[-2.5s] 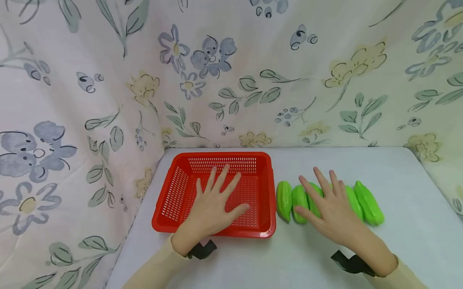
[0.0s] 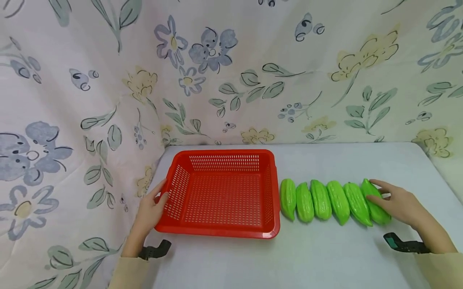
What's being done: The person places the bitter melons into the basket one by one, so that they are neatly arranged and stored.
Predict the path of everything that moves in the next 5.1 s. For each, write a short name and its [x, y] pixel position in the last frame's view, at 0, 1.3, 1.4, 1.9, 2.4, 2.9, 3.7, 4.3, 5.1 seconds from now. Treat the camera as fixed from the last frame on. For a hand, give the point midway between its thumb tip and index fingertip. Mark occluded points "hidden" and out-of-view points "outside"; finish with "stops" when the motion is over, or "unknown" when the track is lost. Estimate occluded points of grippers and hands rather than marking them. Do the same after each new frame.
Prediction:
green bitter melon: [375, 201] [385, 191] [387, 187] [384, 173] [315, 162] [246, 164] [183, 174] [187, 182] [188, 190]
right hand: [371, 189] [386, 177] [389, 173] [390, 159] [321, 148] [246, 151] [184, 163] [188, 173] [188, 183]

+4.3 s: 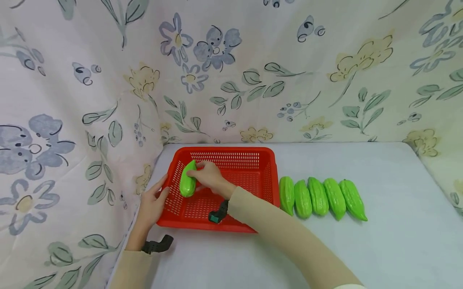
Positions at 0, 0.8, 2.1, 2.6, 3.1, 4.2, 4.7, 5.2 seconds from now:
right hand: [189, 170] [189, 180] [191, 179] [182, 169] [195, 166] [273, 146] [305, 145] [333, 150]

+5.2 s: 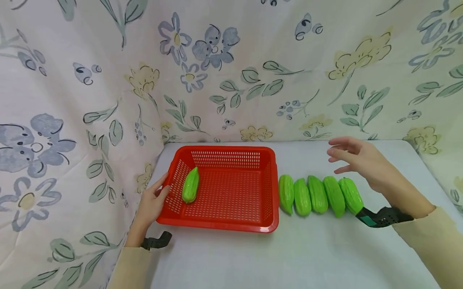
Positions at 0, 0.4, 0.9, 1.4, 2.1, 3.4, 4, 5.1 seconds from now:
green bitter melon: [352, 196] [352, 196] [352, 196] [352, 196] [352, 196] [351, 197] [356, 191] [367, 174]
right hand: [331, 148] [348, 151] [365, 154] [356, 169] [350, 180] [348, 183] [356, 177] [370, 157]

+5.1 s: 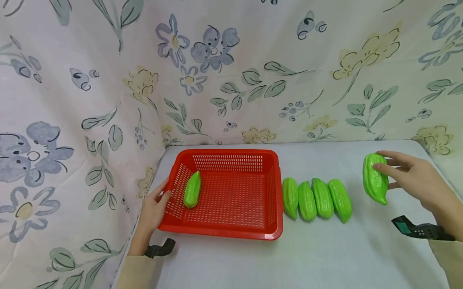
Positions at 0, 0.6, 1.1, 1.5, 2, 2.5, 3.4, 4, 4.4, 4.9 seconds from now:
green bitter melon: [375, 178] [354, 178] [298, 170] [267, 171] [231, 173] [204, 176] [205, 186] [205, 190] stops
right hand: [378, 159] [356, 160] [300, 152] [267, 154] [229, 157] [202, 161] [203, 174] [204, 177] stops

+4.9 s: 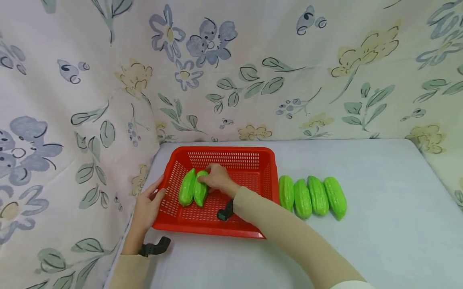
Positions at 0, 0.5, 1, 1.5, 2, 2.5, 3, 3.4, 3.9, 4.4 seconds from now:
right hand: [200, 175] [200, 167] [194, 162] [191, 161] [218, 160] [247, 160] [285, 162] [312, 161] [347, 162] [363, 165]

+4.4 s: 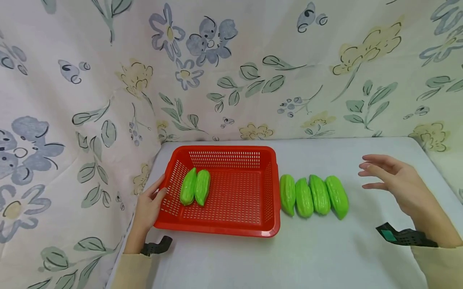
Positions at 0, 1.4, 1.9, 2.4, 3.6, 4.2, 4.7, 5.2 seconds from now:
green bitter melon: [337, 197] [337, 197] [336, 196] [336, 196] [349, 178] [353, 164] [328, 163] [283, 161]
right hand: [365, 164] [335, 180] [333, 181] [334, 181] [351, 161] [359, 146] [337, 145] [289, 142]

